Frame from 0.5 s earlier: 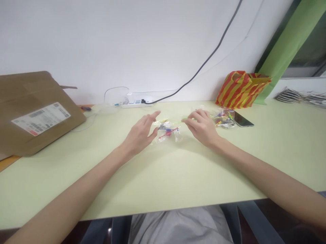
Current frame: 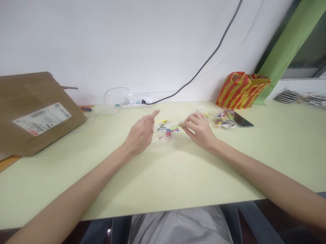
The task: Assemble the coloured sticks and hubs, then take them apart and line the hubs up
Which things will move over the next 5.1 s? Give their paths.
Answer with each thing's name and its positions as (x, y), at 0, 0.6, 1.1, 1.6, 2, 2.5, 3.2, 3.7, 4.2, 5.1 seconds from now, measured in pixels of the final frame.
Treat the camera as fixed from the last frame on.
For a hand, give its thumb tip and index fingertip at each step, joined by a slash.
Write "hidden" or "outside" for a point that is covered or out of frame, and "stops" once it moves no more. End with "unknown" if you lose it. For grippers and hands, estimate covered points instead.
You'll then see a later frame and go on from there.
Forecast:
clear plastic bag with green stick and hub: (176, 130) (172, 133) (168, 140) (165, 154) (170, 146) (175, 137) (176, 140) (170, 127) (169, 130) (171, 131)
left hand: (152, 125)/(159, 112) (153, 123)/(154, 106) (174, 143)/(179, 128) (174, 140)/(180, 136) (169, 131)/(174, 123) (176, 150)/(178, 126) (179, 158)/(184, 134) (173, 137)/(175, 126) (166, 133)/(167, 133) (170, 133)/(169, 136)
right hand: (184, 125)/(180, 127) (182, 131)/(175, 133) (185, 137)/(179, 141) (180, 138)/(174, 136) (173, 140)/(174, 128) (181, 128)/(189, 125) (191, 129)/(191, 128) (180, 129)/(180, 123) (183, 126)/(186, 131) (174, 134)/(177, 139)

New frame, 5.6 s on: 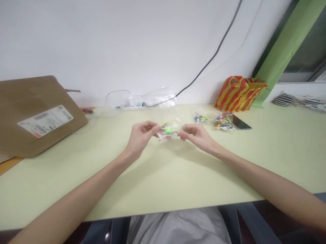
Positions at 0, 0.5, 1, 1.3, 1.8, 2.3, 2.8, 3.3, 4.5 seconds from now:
clear plastic bag with green stick and hub: (168, 121) (169, 120) (171, 127) (172, 130) (174, 120) (173, 120) (175, 122) (169, 129) (167, 136)
left hand: (163, 126)/(162, 128) (162, 124)/(162, 130) (164, 127)/(166, 131) (167, 131)/(167, 134) (169, 132)/(169, 128) (165, 128)/(163, 128) (165, 130)/(162, 128) (158, 122)/(162, 119) (162, 124)/(165, 129)
right hand: (177, 132)/(181, 139) (179, 128)/(180, 131) (179, 128)/(180, 125) (180, 128)/(180, 128) (176, 135)/(175, 139) (183, 136)/(192, 149) (191, 120)/(185, 121) (183, 135)/(171, 121) (178, 138)/(174, 138)

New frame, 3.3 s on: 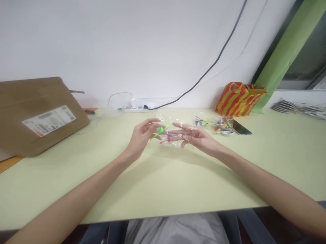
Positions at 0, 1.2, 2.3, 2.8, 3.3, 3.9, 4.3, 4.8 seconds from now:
clear plastic bag with green stick and hub: (170, 131) (169, 139) (169, 133) (169, 133) (171, 132) (166, 131) (166, 132) (161, 129)
left hand: (160, 124)/(163, 122) (163, 127)/(167, 132) (165, 128)/(170, 133) (170, 137)/(171, 136) (170, 138)/(171, 133) (168, 133)/(170, 131) (165, 131)/(169, 130) (161, 124)/(164, 131)
right hand: (184, 138)/(172, 124) (179, 141)/(175, 141) (182, 134)/(179, 136) (179, 138)/(179, 139) (187, 135)/(179, 133) (183, 140)/(173, 129) (186, 131)/(174, 128) (174, 128)/(167, 132)

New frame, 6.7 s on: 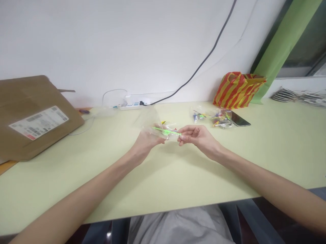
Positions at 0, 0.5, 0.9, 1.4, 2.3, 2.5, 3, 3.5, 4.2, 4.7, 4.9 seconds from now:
clear plastic bag with green stick and hub: (163, 127) (164, 128) (162, 129) (164, 131) (166, 128) (168, 128) (173, 123) (173, 122) (170, 127) (170, 124) (171, 122)
left hand: (171, 140)/(168, 132) (170, 135)/(173, 135) (171, 137)/(171, 139) (173, 142)/(171, 139) (172, 137)/(169, 138) (175, 141)/(174, 138) (171, 137)/(171, 131) (173, 138)/(171, 142) (170, 139)/(169, 143) (170, 133)/(171, 130) (162, 125)/(167, 126)
right hand: (179, 137)/(178, 135) (180, 135)/(184, 136) (179, 138)/(184, 140) (178, 139)/(181, 141) (177, 135)/(180, 140) (183, 129)/(186, 134) (177, 135)/(180, 127) (179, 134)/(185, 127) (181, 131)/(189, 124) (184, 127)/(186, 127) (185, 127)/(186, 128)

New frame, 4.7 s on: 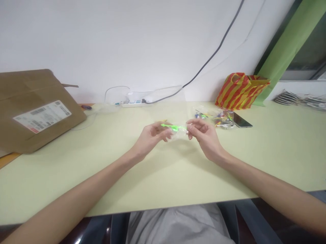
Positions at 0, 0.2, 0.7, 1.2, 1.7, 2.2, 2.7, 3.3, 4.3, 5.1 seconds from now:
clear plastic bag with green stick and hub: (173, 122) (174, 120) (172, 127) (175, 129) (174, 128) (178, 135) (170, 133) (167, 134) (175, 129) (173, 139)
left hand: (173, 131)/(174, 128) (165, 122)/(170, 124) (172, 131)/(169, 134) (174, 135)/(171, 138) (177, 137)/(176, 133) (172, 142)/(175, 137) (166, 129)/(167, 127) (159, 114)/(164, 121) (165, 122)/(171, 124) (173, 138)/(177, 132)
right hand: (187, 126)/(188, 126) (188, 126)/(188, 127) (183, 130)/(185, 134) (185, 129)/(181, 130) (180, 135)/(180, 136) (204, 122)/(198, 119) (196, 130)/(187, 122) (180, 138)/(171, 130) (190, 126)/(189, 130) (184, 130)/(183, 132)

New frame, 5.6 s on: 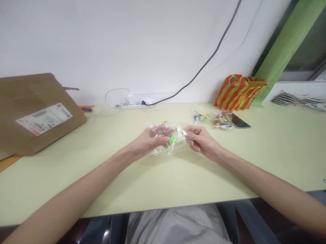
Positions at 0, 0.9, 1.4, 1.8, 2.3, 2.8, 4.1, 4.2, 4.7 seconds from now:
clear plastic bag with green stick and hub: (171, 140) (176, 140) (175, 142) (175, 139) (176, 140) (174, 142) (172, 147) (173, 147) (169, 150)
left hand: (172, 140)/(174, 134) (175, 144)/(175, 132) (177, 146)/(175, 136) (173, 138)/(174, 135) (168, 130)/(168, 130) (169, 139)/(172, 130) (168, 128)/(175, 132) (167, 128)/(175, 133) (164, 126)/(172, 135)
right hand: (182, 134)/(184, 138) (176, 138)/(188, 145) (180, 141)/(189, 151) (177, 141)/(185, 146) (177, 139)/(187, 144) (180, 141)/(186, 143) (176, 139)/(185, 133) (176, 140)/(184, 132) (174, 143)/(179, 141)

